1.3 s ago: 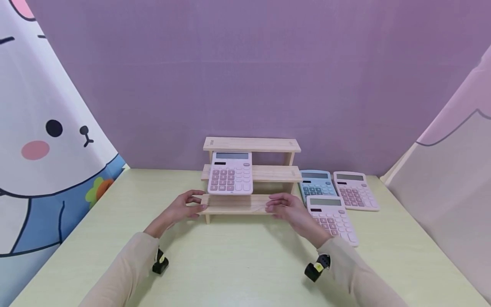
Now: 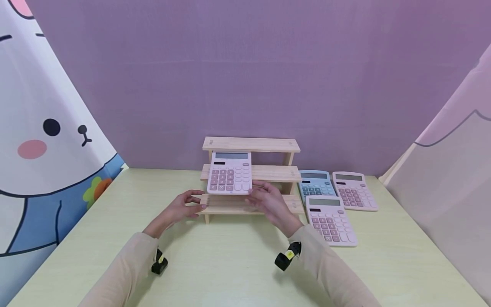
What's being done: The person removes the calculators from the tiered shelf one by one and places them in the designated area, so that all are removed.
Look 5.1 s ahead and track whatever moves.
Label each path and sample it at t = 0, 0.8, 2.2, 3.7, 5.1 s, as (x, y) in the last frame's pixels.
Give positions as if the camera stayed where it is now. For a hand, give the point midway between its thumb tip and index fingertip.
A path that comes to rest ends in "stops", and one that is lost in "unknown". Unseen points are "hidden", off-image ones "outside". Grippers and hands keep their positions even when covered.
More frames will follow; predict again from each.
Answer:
pale pink calculator: (230, 172) (230, 172) (232, 174) (245, 178) (271, 182)
right hand: (248, 187) (248, 187) (251, 190) (265, 195) (292, 200)

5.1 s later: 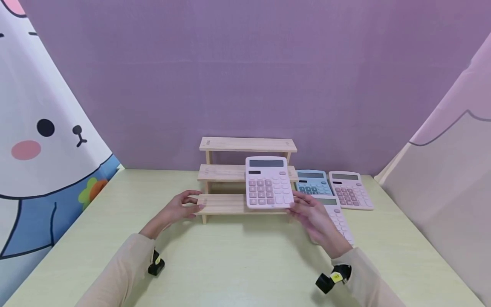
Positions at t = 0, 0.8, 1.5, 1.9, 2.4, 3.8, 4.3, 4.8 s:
pale pink calculator: (269, 182) (290, 184) (310, 187) (319, 191) (331, 197) (360, 209) (366, 213) (371, 218)
right hand: (289, 200) (311, 204) (332, 209) (342, 212) (355, 220) (388, 231) unknown

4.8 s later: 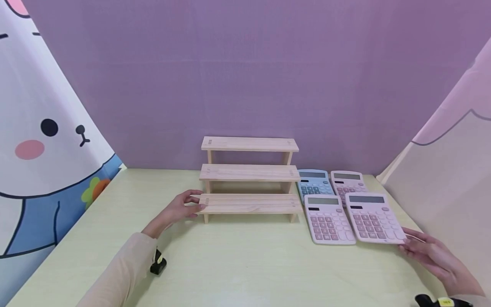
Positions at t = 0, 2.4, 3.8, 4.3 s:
right hand: (404, 237) (392, 241) (395, 240) unknown

